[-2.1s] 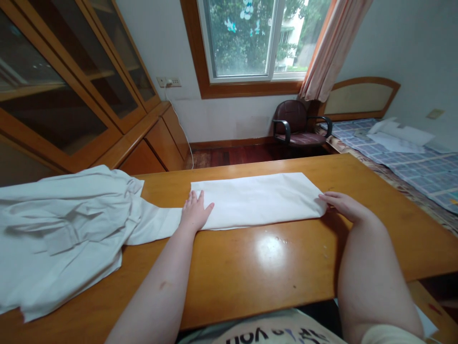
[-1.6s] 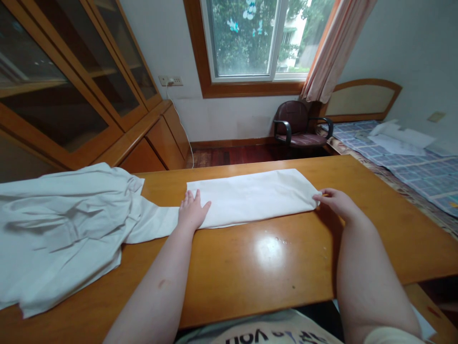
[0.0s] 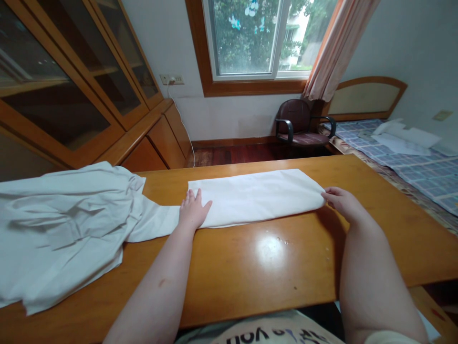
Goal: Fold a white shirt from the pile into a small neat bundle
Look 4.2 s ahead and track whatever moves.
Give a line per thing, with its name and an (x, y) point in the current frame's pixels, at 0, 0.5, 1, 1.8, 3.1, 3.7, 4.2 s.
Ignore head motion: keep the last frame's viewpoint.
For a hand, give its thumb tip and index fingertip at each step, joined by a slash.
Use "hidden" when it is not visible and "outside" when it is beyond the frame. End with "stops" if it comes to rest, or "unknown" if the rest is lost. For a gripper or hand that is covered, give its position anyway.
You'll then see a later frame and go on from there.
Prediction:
right hand: (320, 195)/(321, 198) (318, 197)/(317, 198) (308, 194)/(311, 197) (312, 189)/(314, 193) (311, 193)/(319, 196) (312, 196)/(318, 203) (315, 195)/(314, 196)

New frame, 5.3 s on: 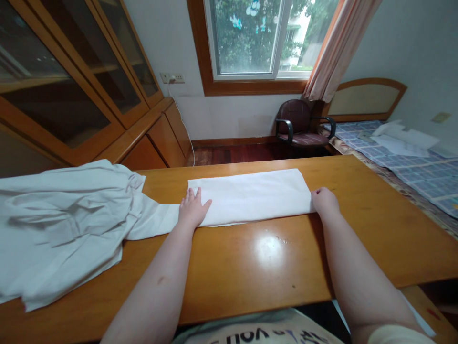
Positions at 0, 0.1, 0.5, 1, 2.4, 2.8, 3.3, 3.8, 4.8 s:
folded white shirt: (249, 197) (250, 197) (250, 196) (250, 196) (249, 195) (250, 194) (249, 196) (241, 198) (239, 198)
right hand: (313, 193)/(313, 194) (314, 193)/(314, 194) (288, 193)/(288, 185) (318, 183)/(313, 181) (312, 186)/(312, 193) (314, 183)/(314, 190) (307, 192)/(312, 198) (309, 187)/(307, 194) (310, 196)/(305, 196)

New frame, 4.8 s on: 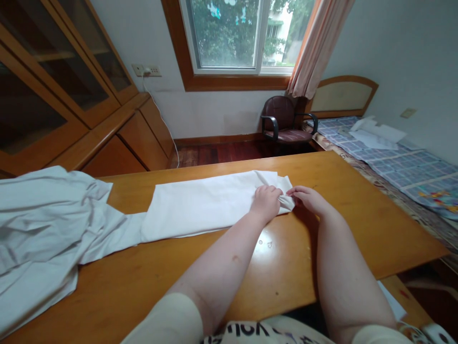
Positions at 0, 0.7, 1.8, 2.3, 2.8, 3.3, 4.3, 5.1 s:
left hand: (276, 199)/(280, 197) (276, 197)/(279, 196) (289, 204)/(284, 188) (289, 205)/(283, 190) unknown
right hand: (293, 195)/(288, 195) (287, 201)/(284, 200) (287, 196)/(293, 203) (293, 198)/(296, 203) (288, 197)/(295, 203) (293, 201)/(294, 202) (289, 200)/(297, 205) (298, 187)/(297, 188)

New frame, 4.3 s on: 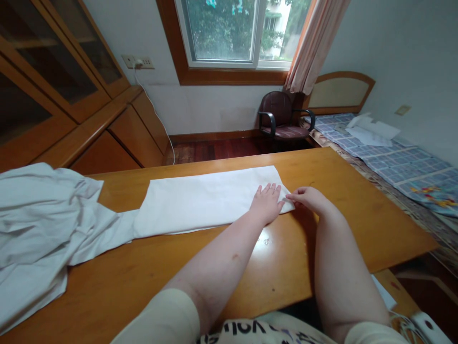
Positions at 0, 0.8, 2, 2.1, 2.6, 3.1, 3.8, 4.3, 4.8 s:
folded white shirt: (215, 200) (215, 200) (220, 198) (218, 198) (221, 198) (221, 198) (233, 190) (235, 190) (231, 190)
left hand: (284, 201)/(280, 186) (289, 205)/(286, 192) (192, 198)/(181, 186) (183, 199)/(171, 188) unknown
right hand: (286, 196)/(293, 202) (295, 184)/(294, 185) (257, 191)/(268, 179) (258, 190)/(271, 178) (216, 199)/(220, 181) (255, 177)/(265, 167) (269, 172)/(276, 162) (219, 202)/(230, 186) (213, 212)/(226, 188)

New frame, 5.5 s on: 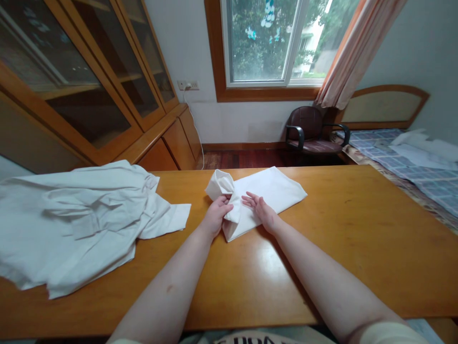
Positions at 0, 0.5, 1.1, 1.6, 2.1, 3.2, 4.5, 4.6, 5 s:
folded white shirt: (253, 199) (250, 199) (252, 198) (252, 198) (247, 203) stops
left hand: (234, 205)/(236, 197) (245, 219)/(249, 202) (222, 205)/(213, 188) (226, 206)/(223, 206) (226, 213)/(226, 215) (220, 198)/(225, 194) (226, 203)/(225, 202) (226, 204)/(226, 201) (235, 208)/(240, 204)
right hand: (259, 194)/(245, 191) (250, 204)/(254, 189) (256, 206)/(262, 199) (266, 196)/(270, 195) (262, 199)/(264, 196) (269, 198)/(271, 198) (265, 196)/(268, 203) stops

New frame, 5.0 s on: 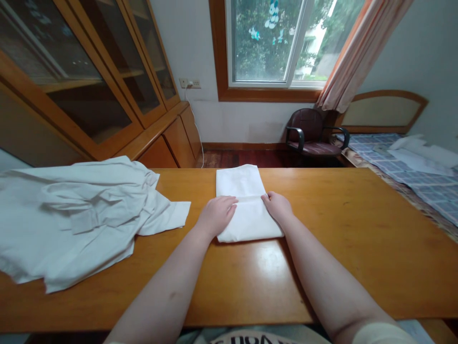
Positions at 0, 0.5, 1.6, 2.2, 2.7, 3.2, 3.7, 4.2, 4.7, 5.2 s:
left hand: (236, 207)/(240, 203) (251, 224)/(249, 204) (248, 218)/(242, 200) (249, 219)/(243, 200) (251, 221)/(243, 204) (245, 241)/(242, 211) (245, 242)/(241, 211) (228, 212)/(225, 200) (228, 220)/(228, 215) (225, 222)/(223, 221)
right hand: (263, 195)/(266, 201) (263, 194)/(264, 200) (262, 198)/(267, 203) (250, 211)/(247, 199) (250, 209)/(252, 195) (249, 212)/(252, 197) (244, 233)/(245, 202) (249, 226)/(249, 200) (255, 209)/(254, 197) (256, 208)/(256, 196)

